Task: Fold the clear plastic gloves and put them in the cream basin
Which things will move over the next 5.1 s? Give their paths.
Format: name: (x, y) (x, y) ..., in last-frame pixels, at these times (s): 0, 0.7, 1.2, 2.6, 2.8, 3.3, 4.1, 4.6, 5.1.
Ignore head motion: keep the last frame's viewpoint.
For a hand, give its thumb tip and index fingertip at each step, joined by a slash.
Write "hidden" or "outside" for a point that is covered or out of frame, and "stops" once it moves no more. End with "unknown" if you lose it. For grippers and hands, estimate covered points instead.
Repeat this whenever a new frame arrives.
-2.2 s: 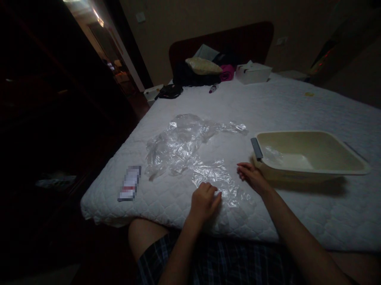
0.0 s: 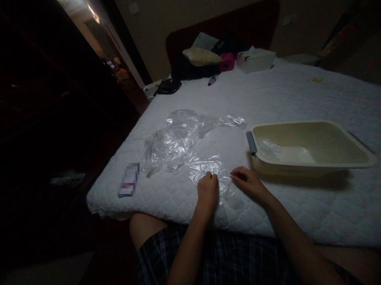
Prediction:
clear plastic glove: (219, 184) (221, 185) (222, 187) (216, 190) (216, 192) (216, 196) stops
left hand: (216, 180)/(216, 182) (219, 179)/(218, 183) (221, 180)/(220, 184) (194, 171)/(194, 169) (194, 171)/(193, 170) (194, 173)/(194, 170) (191, 175)/(194, 174) (188, 175)/(193, 174) (200, 176)/(203, 179)
right hand: (233, 177)/(231, 177) (236, 201)/(241, 202) (238, 208)/(243, 204) (225, 166)/(224, 165) (226, 166)/(224, 164) (226, 167)/(225, 167) (225, 169)/(224, 167) (226, 164)/(225, 163) (218, 169)/(220, 173)

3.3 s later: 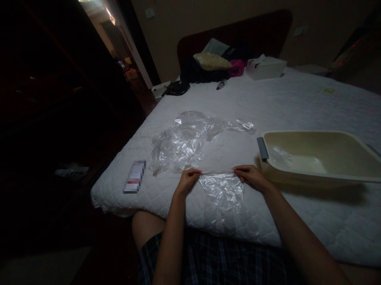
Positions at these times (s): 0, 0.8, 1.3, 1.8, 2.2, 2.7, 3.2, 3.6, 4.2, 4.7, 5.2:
left hand: (201, 175)/(201, 172) (198, 176)/(201, 175) (196, 176)/(201, 175) (207, 178)/(210, 181) (198, 183)/(198, 189) (204, 177)/(202, 177) (203, 178)/(201, 177) (203, 180)/(201, 177) (204, 179)/(200, 177) (204, 179)/(201, 177) (204, 182)/(201, 181)
right hand: (235, 171)/(232, 171) (234, 173)/(232, 170) (236, 168)/(234, 166) (226, 172)/(227, 176) (243, 178)/(248, 185) (234, 176)/(236, 178) (233, 174)/(233, 175) (233, 175)/(233, 175) (231, 173)/(233, 177) (234, 175)/(233, 177) (235, 177)/(236, 176)

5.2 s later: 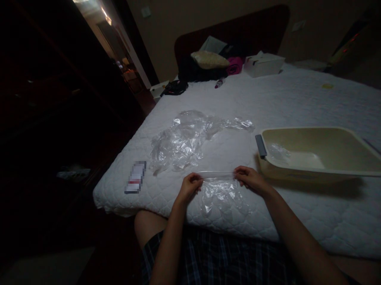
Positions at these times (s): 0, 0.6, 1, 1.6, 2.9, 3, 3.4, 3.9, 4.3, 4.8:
clear plastic glove: (221, 193) (221, 191) (221, 191) (222, 188) (221, 188) (221, 189) (220, 179) (223, 186) stops
left hand: (203, 181)/(201, 180) (204, 180)/(201, 179) (204, 179)/(201, 175) (204, 179)/(195, 170) (201, 173)/(199, 169) (201, 172)/(199, 170) (201, 162)/(200, 162) (201, 187)/(205, 187) (199, 193)/(205, 193) (195, 181)/(201, 180)
right hand: (234, 175)/(235, 174) (234, 176)/(232, 169) (232, 173)/(234, 175) (239, 173)/(239, 172) (229, 166)/(229, 166) (230, 165)/(230, 167) (231, 157)/(231, 158) (240, 183)/(236, 183) (243, 188)/(237, 188) (239, 175)/(236, 175)

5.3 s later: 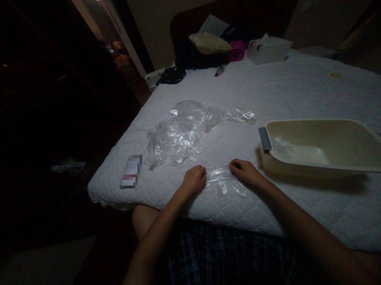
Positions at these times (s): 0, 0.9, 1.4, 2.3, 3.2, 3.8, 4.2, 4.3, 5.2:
clear plastic glove: (221, 180) (220, 180) (219, 176) (217, 179) (216, 180) (216, 180) (216, 183) (217, 186) (218, 191)
left hand: (204, 174)/(206, 177) (204, 175)/(203, 168) (203, 177)/(201, 162) (203, 176)/(198, 172) (201, 171)/(197, 176) (201, 177)/(197, 175) (200, 179)/(200, 174) (199, 180)/(201, 178) (197, 195)/(202, 195)
right hand: (230, 167)/(228, 169) (236, 165)/(238, 166) (233, 171)/(234, 160) (231, 172)/(232, 168) (231, 175)/(232, 171) (232, 177)/(232, 173) (236, 176)/(235, 176) (238, 177)/(236, 178) (246, 197)/(236, 194)

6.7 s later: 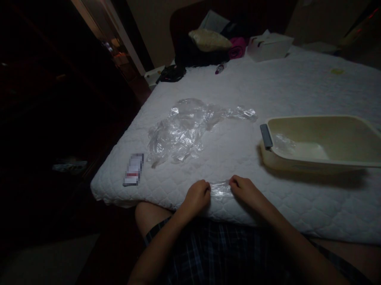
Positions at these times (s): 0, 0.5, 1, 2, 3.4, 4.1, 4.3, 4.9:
clear plastic glove: (220, 189) (211, 189) (212, 181) (219, 187) (217, 186) (215, 170) stops
left hand: (208, 191)/(211, 194) (194, 180)/(197, 177) (197, 186)/(198, 188) (212, 195)/(217, 190) (209, 187)/(212, 184) (211, 177)/(210, 182) stops
right hand: (232, 183)/(229, 187) (228, 204)/(224, 202) (227, 182)/(223, 181) (236, 192)/(226, 189) (229, 185)/(222, 184) (225, 177)/(224, 175) (225, 176)/(222, 174) (224, 187)/(215, 179)

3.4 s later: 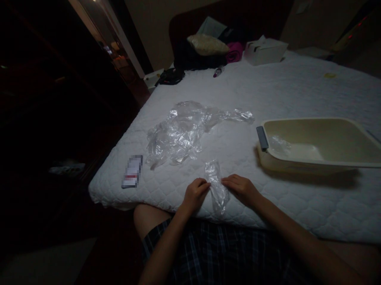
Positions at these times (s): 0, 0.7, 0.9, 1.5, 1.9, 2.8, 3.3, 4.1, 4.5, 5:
clear plastic glove: (216, 187) (213, 171) (213, 170) (212, 172) (213, 172) (213, 172) (214, 171) (216, 173) (220, 176) (222, 177)
left hand: (208, 188)/(211, 185) (210, 178)/(209, 183) (209, 177)/(208, 182) (208, 177)/(207, 181) (207, 177)/(207, 181) (207, 171)/(207, 180) (206, 177)/(214, 170) (211, 178)/(213, 175) (212, 171)/(211, 173) (217, 171)/(214, 173)
right hand: (228, 186)/(220, 184) (223, 178)/(222, 176) (223, 177)/(221, 175) (222, 188)/(214, 180) (243, 177)/(235, 173) (220, 184)/(214, 179) (220, 184)/(214, 178) (225, 178)/(220, 174) (231, 170)/(228, 166) (225, 173)/(225, 172)

